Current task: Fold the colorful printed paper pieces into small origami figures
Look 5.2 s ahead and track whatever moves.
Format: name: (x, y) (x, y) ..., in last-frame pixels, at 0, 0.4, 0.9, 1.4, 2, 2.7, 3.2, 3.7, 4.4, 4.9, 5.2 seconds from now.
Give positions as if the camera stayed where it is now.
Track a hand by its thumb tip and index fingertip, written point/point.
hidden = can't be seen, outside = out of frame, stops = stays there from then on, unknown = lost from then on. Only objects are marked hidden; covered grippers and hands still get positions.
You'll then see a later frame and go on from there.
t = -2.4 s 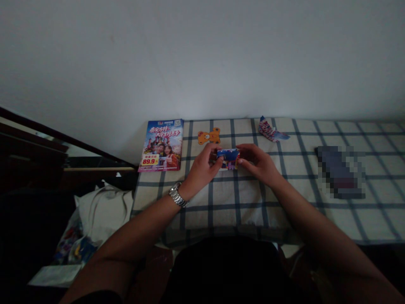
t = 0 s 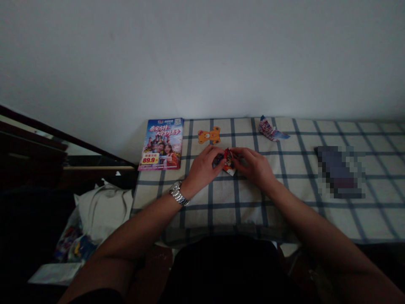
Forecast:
left hand: (224, 160)/(225, 156) (224, 160)/(225, 156) (224, 160)/(226, 156) (224, 160)/(225, 156) (224, 161)/(228, 158) (228, 168)/(230, 160) (228, 168)/(230, 159) (226, 167)/(223, 159) (221, 160)/(222, 158) stops
right hand: (234, 161)/(230, 152) (234, 160)/(227, 153) (232, 162)/(224, 156) (231, 163)/(226, 157) (236, 159)/(233, 154) (233, 161)/(231, 160) (232, 162)/(231, 152) (233, 162)/(230, 152) (235, 161)/(236, 151) (237, 158)/(238, 145) (236, 157)/(237, 152)

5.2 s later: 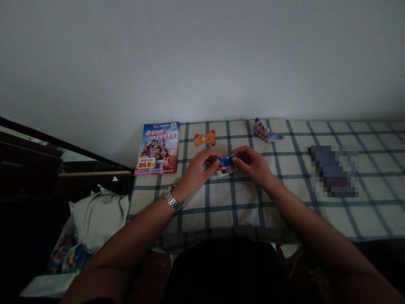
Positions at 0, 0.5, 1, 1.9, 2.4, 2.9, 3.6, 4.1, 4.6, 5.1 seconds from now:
left hand: (219, 162)/(221, 158) (222, 164)/(225, 161) (221, 164)/(222, 160) (231, 157)/(228, 157) (231, 155)/(227, 156) (232, 157)/(228, 157) (233, 159)/(229, 160) (228, 154)/(224, 156) stops

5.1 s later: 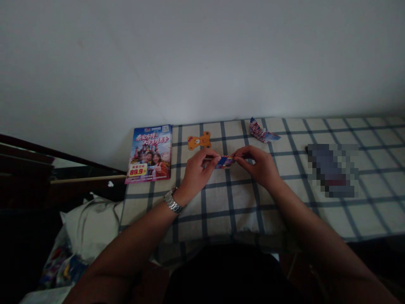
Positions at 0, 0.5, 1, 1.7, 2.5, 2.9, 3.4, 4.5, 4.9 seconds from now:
folded blue multicolored printed paper: (223, 162) (225, 160) (226, 162) (226, 164) (228, 168) stops
left hand: (221, 158)/(219, 158) (220, 158)/(218, 157) (220, 158)/(217, 157) (221, 158)/(215, 158) (223, 163)/(222, 163) (223, 161)/(221, 161) (227, 165)/(225, 165) (226, 165)/(224, 160) (226, 163)/(222, 166)
right hand: (235, 159)/(237, 158) (237, 160)/(237, 156) (239, 160)/(239, 159) (238, 158)/(238, 161) (235, 160)/(234, 160) (235, 159)/(233, 159) (234, 162)/(232, 164) stops

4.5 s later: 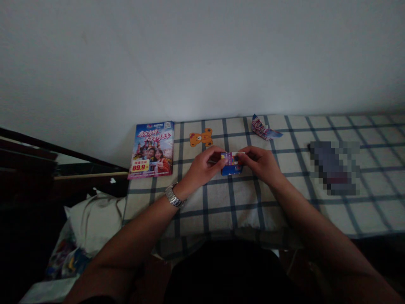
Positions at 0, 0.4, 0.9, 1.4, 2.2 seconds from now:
left hand: (228, 162)/(225, 156) (228, 159)/(223, 163) (223, 154)/(218, 158) (227, 159)/(224, 160) (229, 163)/(229, 162)
right hand: (237, 155)/(236, 158) (235, 157)/(234, 159) (236, 158)/(234, 156) (233, 163)/(229, 161) (234, 161)/(232, 159)

